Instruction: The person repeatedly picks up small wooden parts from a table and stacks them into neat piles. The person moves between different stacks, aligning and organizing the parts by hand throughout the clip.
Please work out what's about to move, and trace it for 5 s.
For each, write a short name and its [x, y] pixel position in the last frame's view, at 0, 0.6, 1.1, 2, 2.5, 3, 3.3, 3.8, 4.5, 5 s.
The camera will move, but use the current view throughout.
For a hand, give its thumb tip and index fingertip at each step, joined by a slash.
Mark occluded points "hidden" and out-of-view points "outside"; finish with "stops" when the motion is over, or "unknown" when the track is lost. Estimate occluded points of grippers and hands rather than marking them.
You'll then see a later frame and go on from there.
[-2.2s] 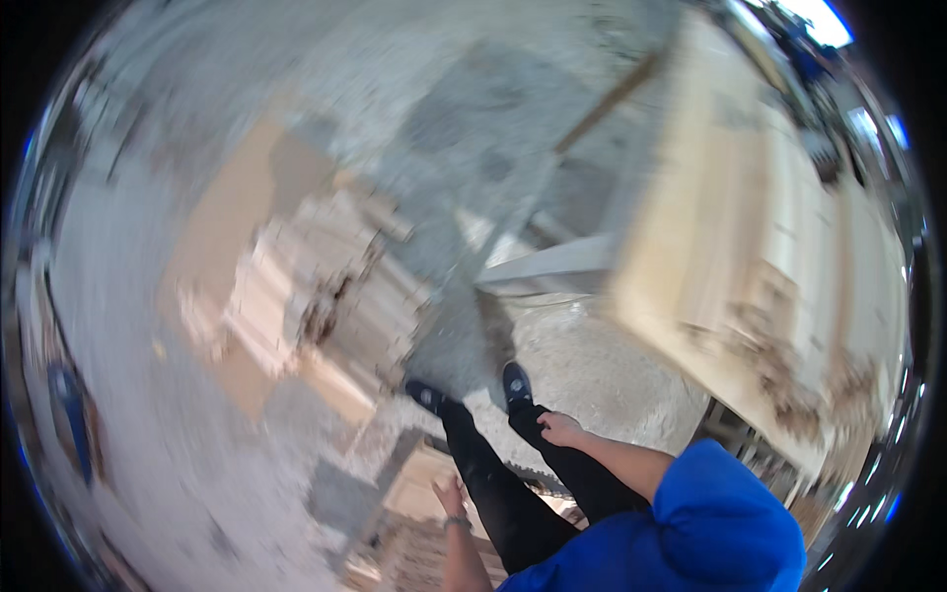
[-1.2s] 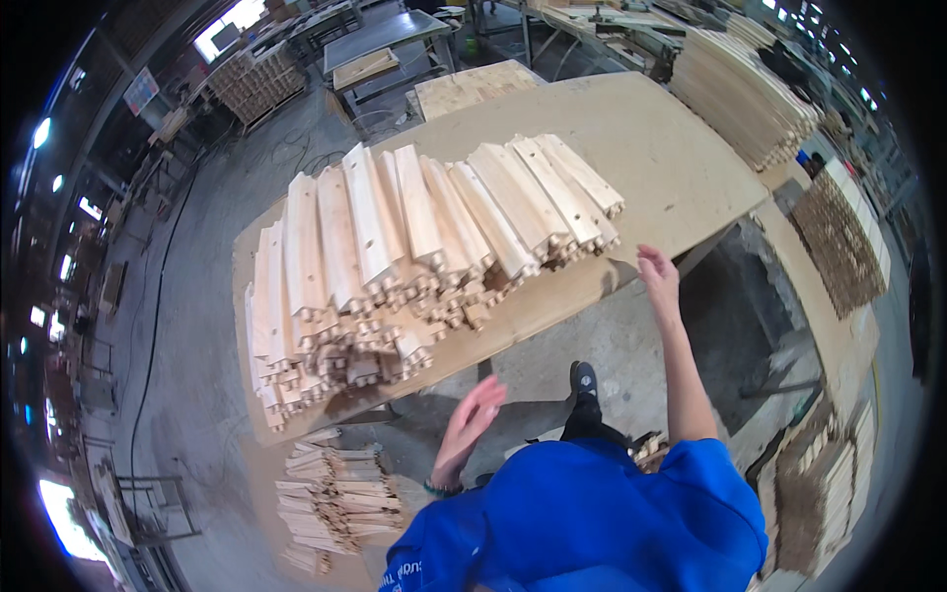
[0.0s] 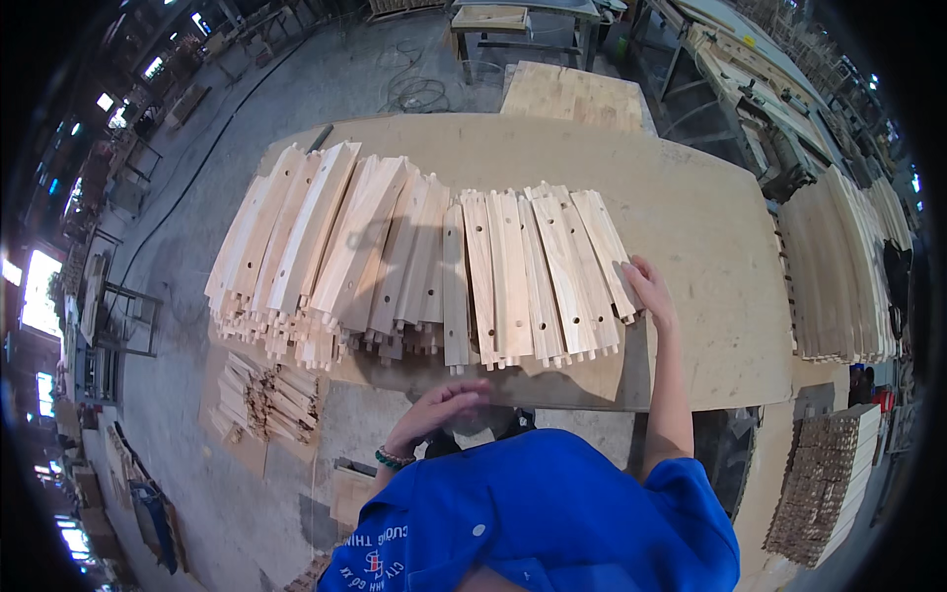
bundle of wooden slats: [545, 275] [540, 277] [536, 274] [568, 274] stops
single wooden slat: hidden hidden hidden hidden [622, 249] [687, 254] [677, 253] [671, 251] [844, 446] [758, 303]
left hand: [481, 399]/[489, 378] [473, 334]/[441, 290] [499, 295]/[469, 269] [520, 278]/[514, 270] [523, 296]/[491, 262] [530, 290]/[497, 258] [525, 289]/[493, 255] [513, 282]/[488, 253] [539, 249]/[517, 235] [675, 295]/[667, 229]
right hand: [624, 264]/[631, 258] [604, 281]/[598, 271] [586, 277]/[604, 240] [619, 260]/[608, 267] [623, 291]/[629, 276] [692, 286]/[705, 270] [680, 288]/[694, 271] [671, 286]/[688, 268] [846, 437]/[840, 434] [765, 331]/[740, 325]

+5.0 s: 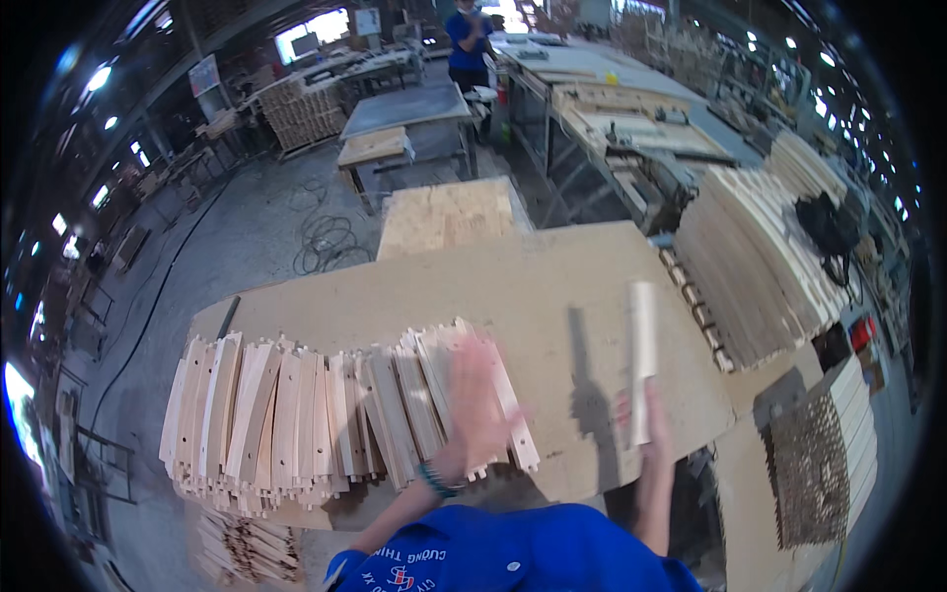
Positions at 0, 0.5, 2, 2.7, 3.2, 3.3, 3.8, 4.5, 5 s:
single wooden slat: [642, 363] [585, 346] [724, 381] [868, 383] [857, 361] [856, 354] [808, 319] [801, 325] [768, 325]
left hand: [516, 409]/[480, 356] [612, 410]/[605, 346] [693, 434]/[706, 383] [641, 405]/[652, 380] [599, 402]/[607, 377] [598, 407]/[607, 381] [577, 416]/[584, 390] [581, 427]/[590, 400] [574, 430]/[584, 403]
right hand: [658, 387]/[632, 391] [606, 376]/[587, 366] [735, 379]/[738, 360] [881, 360]/[895, 365] [876, 342]/[885, 341] [868, 332]/[871, 330] [817, 300]/[816, 297] [816, 311]/[813, 312] [778, 308]/[776, 307]

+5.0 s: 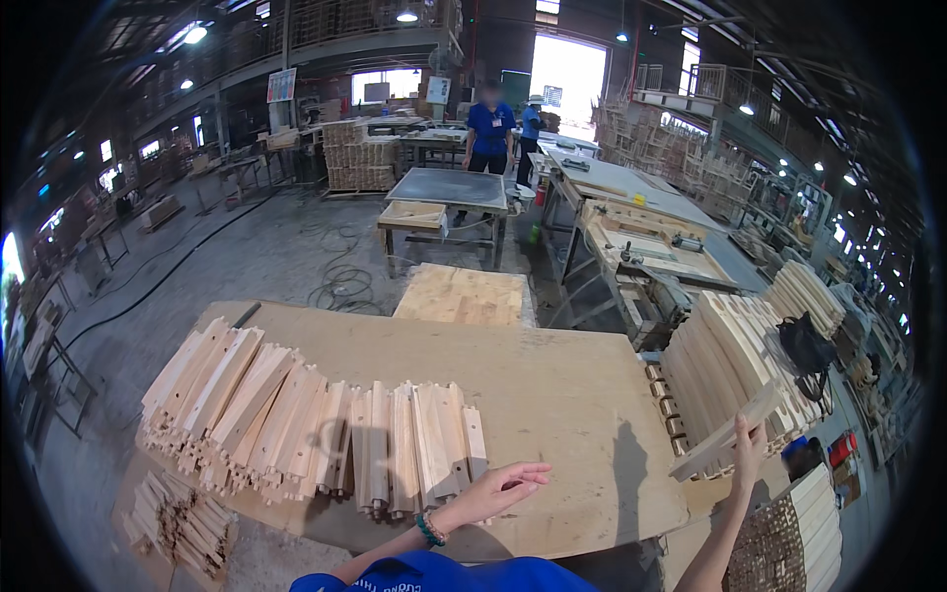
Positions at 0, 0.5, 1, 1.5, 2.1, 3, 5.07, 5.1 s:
single wooden slat: [731, 431] [651, 439] [477, 430] hidden hidden hidden hidden hidden
wooden slat with holes: [476, 448] [476, 448] [476, 448] [485, 463] [470, 438] [460, 444] [770, 517] [760, 514]
left hand: [533, 487]/[547, 468] [502, 481]/[513, 462] [353, 445]/[345, 433] [376, 460]/[365, 435] [373, 446]/[381, 435] [380, 443]/[370, 428] [352, 446]/[341, 433] [351, 449]/[339, 436]
right hand: [742, 415]/[742, 416] [631, 454]/[640, 445] [486, 457]/[485, 443] [486, 465]/[494, 452] [471, 442]/[473, 431] [457, 428]/[481, 419] [761, 514]/[759, 513] [764, 510]/[762, 509]

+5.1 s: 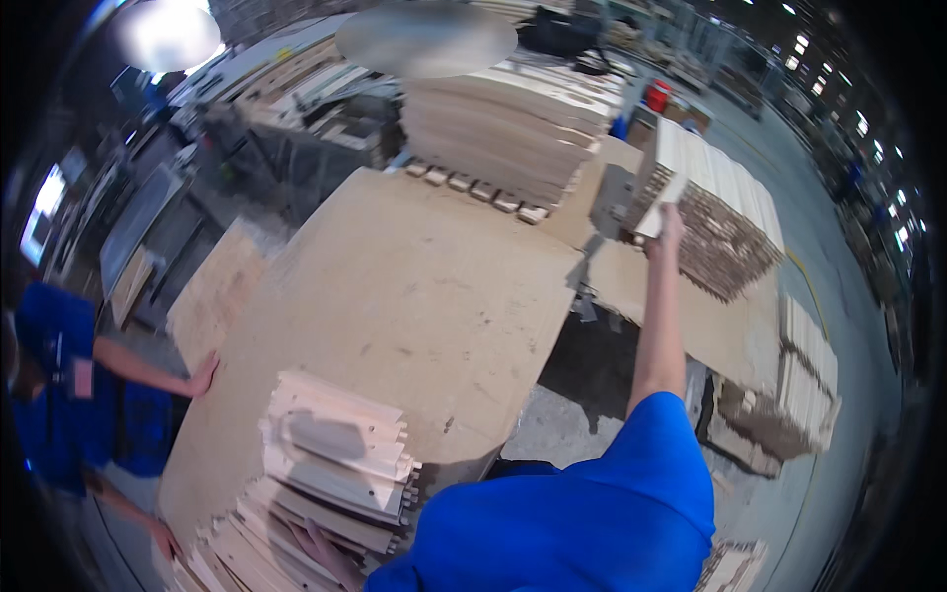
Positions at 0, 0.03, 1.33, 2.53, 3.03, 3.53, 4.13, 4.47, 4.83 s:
wooden slat with holes: [661, 207] [648, 211] [363, 495] outside outside outside stops
left hand: [306, 528]/[289, 526] [308, 530]/[291, 529] [406, 557]/[379, 547] outside outside outside outside outside outside
right hand: [644, 207]/[640, 207] [645, 203]/[639, 202] [386, 577]/[337, 570] outside outside outside outside outside outside

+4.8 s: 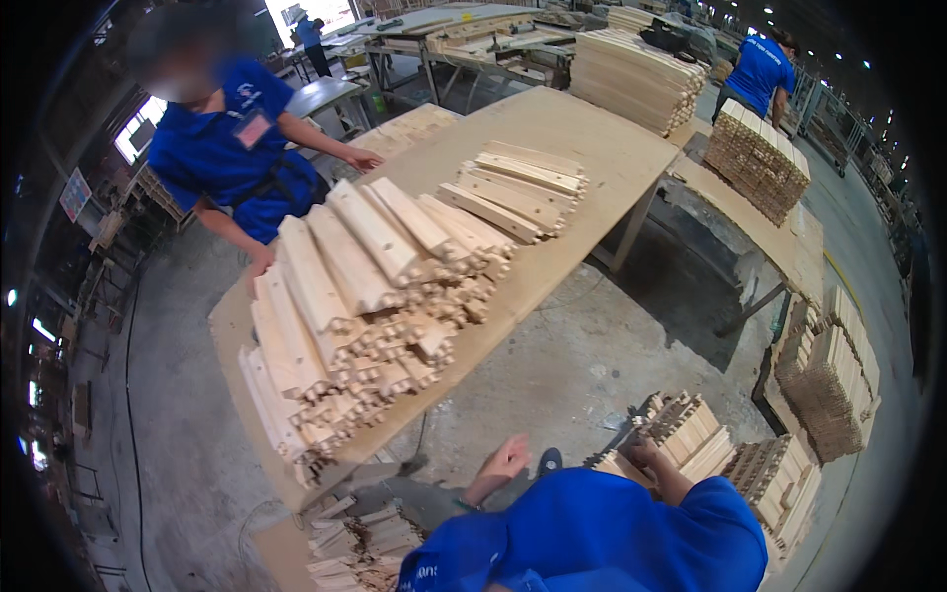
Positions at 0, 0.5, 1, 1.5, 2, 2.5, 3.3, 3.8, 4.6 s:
bundle of wooden slats: [515, 192] [515, 192] [516, 194] [517, 202] [529, 194] [540, 198] [556, 194] [557, 189] [492, 471]
left hand: [528, 457]/[525, 437] [549, 257]/[531, 248] [517, 212]/[495, 220] [491, 205]/[485, 215] [501, 190]/[507, 195] [510, 194]/[521, 200] [549, 187]/[534, 205] [576, 205]/[536, 203] [573, 553]/[508, 534]
right hand: [626, 448]/[623, 449] [648, 334]/[638, 329] [600, 160]/[591, 159] [544, 151]/[538, 156] [531, 143]/[524, 163] [556, 153]/[549, 176] [562, 176]/[555, 189] [558, 214]/[544, 227] [482, 420]/[467, 420]

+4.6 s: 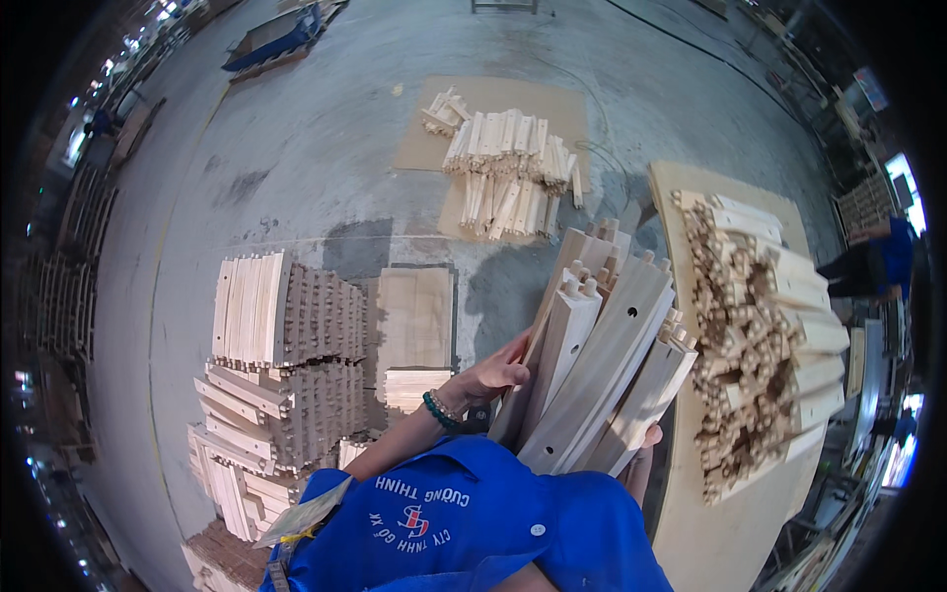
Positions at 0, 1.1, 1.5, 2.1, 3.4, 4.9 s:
bundle of wooden slats: [599, 355] [528, 125] [518, 110] [564, 127] stops
left hand: [528, 373]/[550, 324] [482, 122]/[483, 141] [469, 96]/[471, 120] [529, 113]/[529, 140] [555, 127]/[538, 115] [488, 193]/[483, 196]
right hand: [652, 385]/[641, 368] [579, 138]/[552, 154] [558, 119]/[536, 134] [597, 130]/[576, 144] [564, 130]/[575, 131] [572, 197]/[574, 199]

